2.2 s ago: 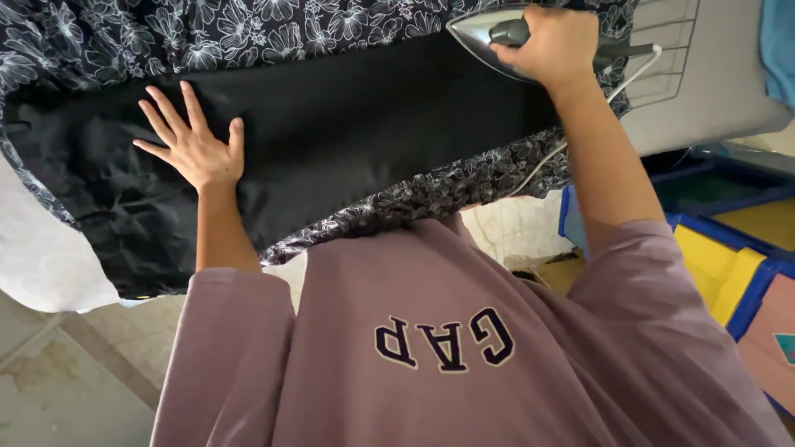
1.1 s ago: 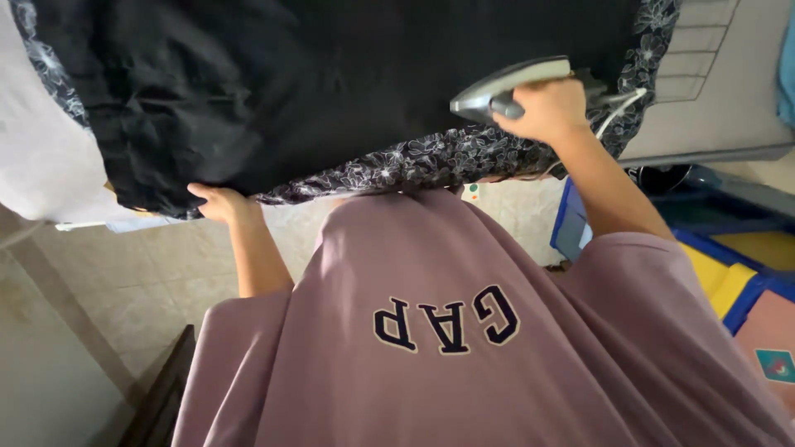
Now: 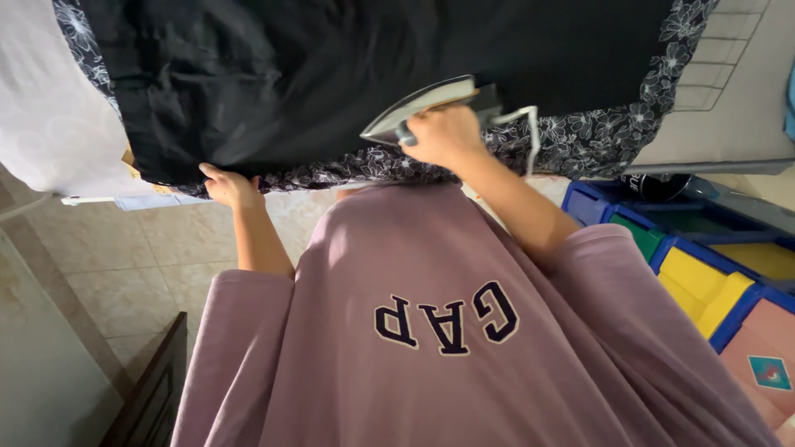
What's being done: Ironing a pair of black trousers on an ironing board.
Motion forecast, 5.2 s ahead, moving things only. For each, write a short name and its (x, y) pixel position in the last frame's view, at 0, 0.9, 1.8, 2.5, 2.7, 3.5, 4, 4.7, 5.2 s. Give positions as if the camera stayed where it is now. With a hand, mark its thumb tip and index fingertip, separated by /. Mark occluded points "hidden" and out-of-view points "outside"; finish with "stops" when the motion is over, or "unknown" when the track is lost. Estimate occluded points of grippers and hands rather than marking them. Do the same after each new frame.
grey clothes iron: (429, 112) (518, 88) (468, 30) (430, 102) (414, 70) (530, 51) (565, 40) (623, 39) (527, 61)
black trousers: (342, 68) (373, 65) stops
left hand: (199, 163)/(220, 165) (192, 159)/(185, 186) (304, 35)/outside (301, 35)/outside (301, 34)/outside (298, 35)/outside (293, 35)/outside (295, 19)/outside (287, 46)/outside
right hand: (406, 142)/(418, 130) (494, 114)/(516, 97) (448, 17)/(479, 11) (413, 111)/(438, 115) (392, 71)/(418, 71) (527, 34)/(552, 50) (559, 31)/(588, 42) (639, 7)/(659, 21) (516, 65)/(549, 59)

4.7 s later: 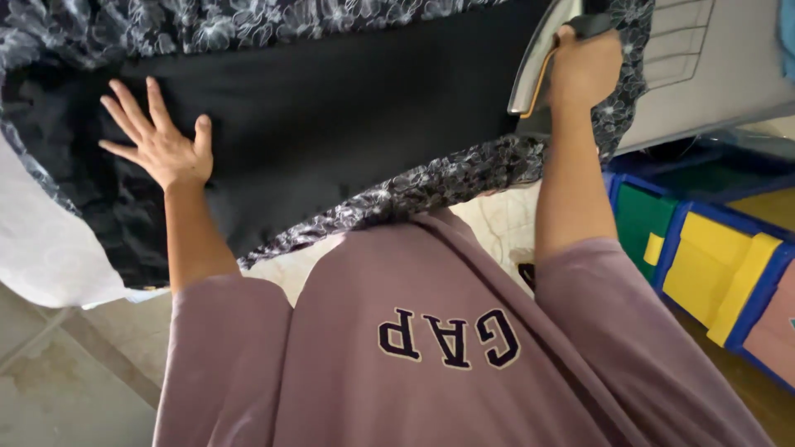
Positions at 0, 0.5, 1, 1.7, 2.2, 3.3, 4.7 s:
grey clothes iron: (553, 60) (451, 102) (381, 153) (395, 152) (369, 97) (584, 69) (481, 117)
black trousers: (286, 137) (286, 137) (310, 113) (331, 113) (311, 139) (299, 130) (268, 113)
left hand: (212, 111)/(147, 78) (215, 133)/(140, 82) (167, 240)/(200, 240) (175, 238)/(189, 244) (213, 96)/(154, 57) (459, 145)/(433, 79) (19, 249)/(9, 243)
right hand: (559, 27)/(586, 36) (440, 108)/(474, 96) (373, 185)/(380, 167) (379, 193)/(390, 171) (345, 109)/(375, 93) (586, 44)/(616, 62) (476, 120)/(514, 122)

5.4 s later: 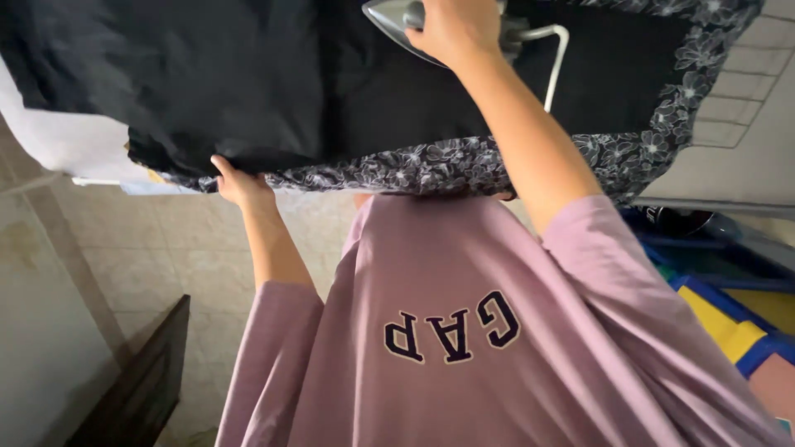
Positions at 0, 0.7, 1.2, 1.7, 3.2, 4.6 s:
grey clothes iron: (432, 25) (397, 128) (609, 122) (512, 117) (496, 39) (581, 118)
black trousers: (329, 75) (344, 84) (360, 98) (352, 91) (337, 78) (347, 79)
left hand: (209, 159)/(227, 154) (225, 153)/(230, 156) (221, 159)/(222, 167) (220, 159)/(223, 162) stops
right hand: (411, 33)/(427, 8) (366, 168)/(370, 152) (582, 140)/(615, 130) (481, 148)/(507, 130) (464, 51)/(497, 35) (551, 140)/(577, 131)

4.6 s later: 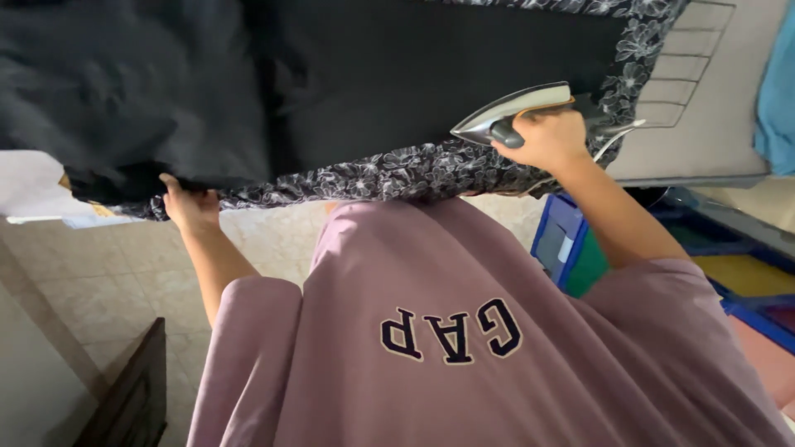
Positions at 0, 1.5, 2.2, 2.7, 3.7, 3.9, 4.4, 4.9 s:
grey clothes iron: (524, 117) (431, 54) (565, 98) (608, 175) (593, 232) (594, 236) (590, 239) (579, 218)
black trousers: (298, 84) (267, 80) (284, 102) (277, 106) (276, 109) (283, 94) (265, 87) (277, 59)
left hand: (159, 172)/(169, 166) (49, 163)/(53, 169) outside (462, 141)/(447, 126) (508, 51)/(506, 24) (514, 42)/(517, 34) (528, 18)/(519, 13) unknown
right hand: (497, 140)/(521, 129) (416, 36)/(450, 48) (573, 75)/(600, 94) (629, 162)/(634, 170) (614, 228)/(616, 235) (615, 230)/(616, 236) (609, 235)/(610, 240) (590, 213)/(600, 216)

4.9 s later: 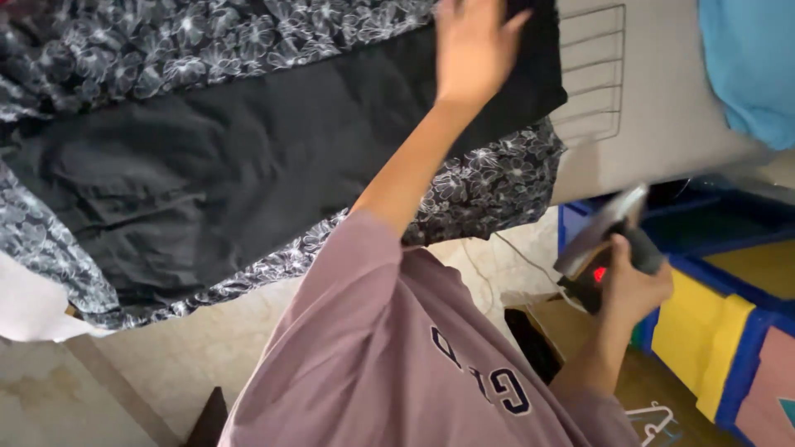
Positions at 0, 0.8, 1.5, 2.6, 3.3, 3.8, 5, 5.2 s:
grey clothes iron: (606, 246) (340, 91) (294, 106) (294, 95) (351, 92) (336, 89) (133, 126) (124, 126)
black trousers: (273, 179) (287, 140) (290, 145) (255, 146) (257, 139) (288, 127) (278, 144) (251, 150)
right hand: (617, 239)/(631, 238) (333, 90)/(361, 82) (283, 129)/(301, 109) (284, 115)/(305, 95) (340, 104)/(366, 91) (322, 105)/(348, 87) (115, 148)/(127, 123) (106, 144)/(123, 118)

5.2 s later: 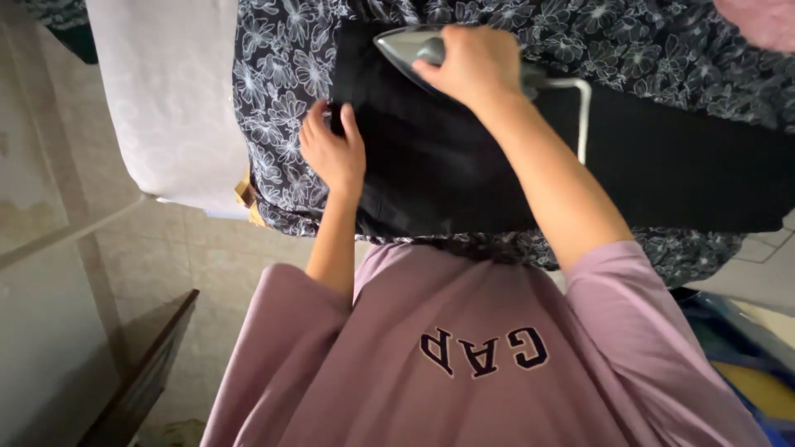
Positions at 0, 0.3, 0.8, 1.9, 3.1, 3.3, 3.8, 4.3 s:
grey clothes iron: (447, 60) (429, 84) (407, 80) (476, 129) (578, 120) (607, 118) (531, 89) (706, 115)
black trousers: (540, 149) (536, 148) (538, 152) (555, 152) (551, 155) (553, 157) (569, 153) (559, 153)
left hand: (345, 106)/(322, 102) (347, 140)/(333, 138) (343, 143)/(340, 150) (373, 68)/(348, 75) (380, 37)/(353, 39) (375, 41)/(349, 47) (370, 44)/(345, 50) (361, 43)/(335, 51)
right hand: (418, 65)/(450, 52) (397, 92)/(424, 79) (377, 84)/(403, 72) (445, 153)/(466, 139) (549, 124)/(585, 114) (581, 112)/(618, 108) (498, 99)/(523, 84) (675, 115)/(709, 108)

